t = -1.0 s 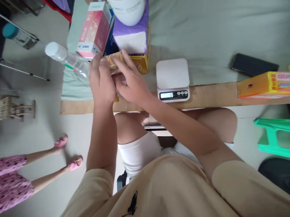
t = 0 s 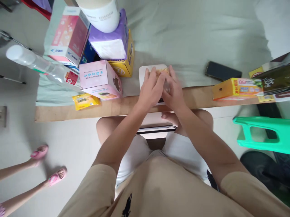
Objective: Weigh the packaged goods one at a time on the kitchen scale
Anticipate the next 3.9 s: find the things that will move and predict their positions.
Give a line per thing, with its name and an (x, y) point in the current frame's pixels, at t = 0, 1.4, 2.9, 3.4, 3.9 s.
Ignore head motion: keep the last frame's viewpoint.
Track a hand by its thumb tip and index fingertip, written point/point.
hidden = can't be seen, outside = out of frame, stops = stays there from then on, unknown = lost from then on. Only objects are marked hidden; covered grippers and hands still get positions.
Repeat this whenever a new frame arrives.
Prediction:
clear-wrapped pastry: (161, 75) (252, 84) stops
left hand: (163, 73)/(157, 68) (133, 91)/(134, 103) outside/(283, 99) (251, 98)/(256, 85) (97, 108)/(108, 106)

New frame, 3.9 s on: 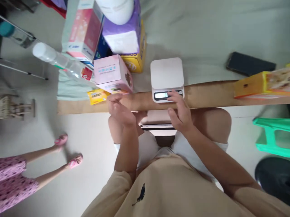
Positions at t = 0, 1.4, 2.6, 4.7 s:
pink carton with cartoon print: (113, 74) (175, 53) (173, 55) (247, 71)
right hand: (169, 109)/(166, 101) (176, 74)/(178, 56) (185, 89)/(182, 94) unknown

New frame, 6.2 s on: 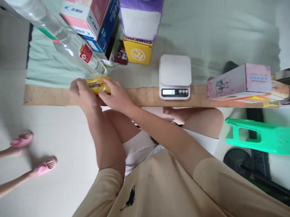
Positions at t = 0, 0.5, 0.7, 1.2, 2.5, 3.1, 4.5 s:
yellow soap packet: (98, 86) (164, 76) (178, 71) (176, 71) (176, 71) (176, 70) (265, 74)
left hand: (79, 81)/(84, 82) (162, 83)/(158, 69) (183, 76)/(178, 65) (152, 75)/(140, 91) (147, 77)/(149, 94) (178, 74)/(173, 67) (206, 73)/(191, 86)
right hand: (97, 92)/(98, 80) (166, 82)/(168, 69) (180, 77)/(182, 66) (199, 87)/(193, 87) (193, 88)/(189, 90) (180, 82)/(183, 67) unknown

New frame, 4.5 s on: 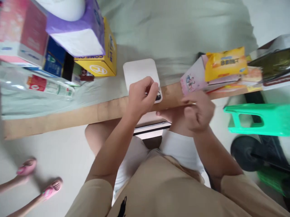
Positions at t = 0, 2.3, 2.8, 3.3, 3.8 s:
white Dove jar: (63, 8) (136, 11) (149, 74) (209, 34) (209, 34)

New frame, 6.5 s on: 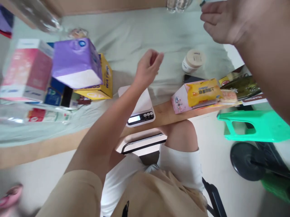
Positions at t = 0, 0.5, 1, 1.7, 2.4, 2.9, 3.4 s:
purple tissue pack: (77, 63) (77, 63) (76, 64) (131, 95) (134, 96) stops
left hand: (162, 54)/(158, 60) (69, 96)/(67, 97) (61, 80)/(50, 67) (108, 113)/(116, 100) (109, 105)/(104, 118) (123, 115)/(115, 121) (120, 109)/(112, 120)

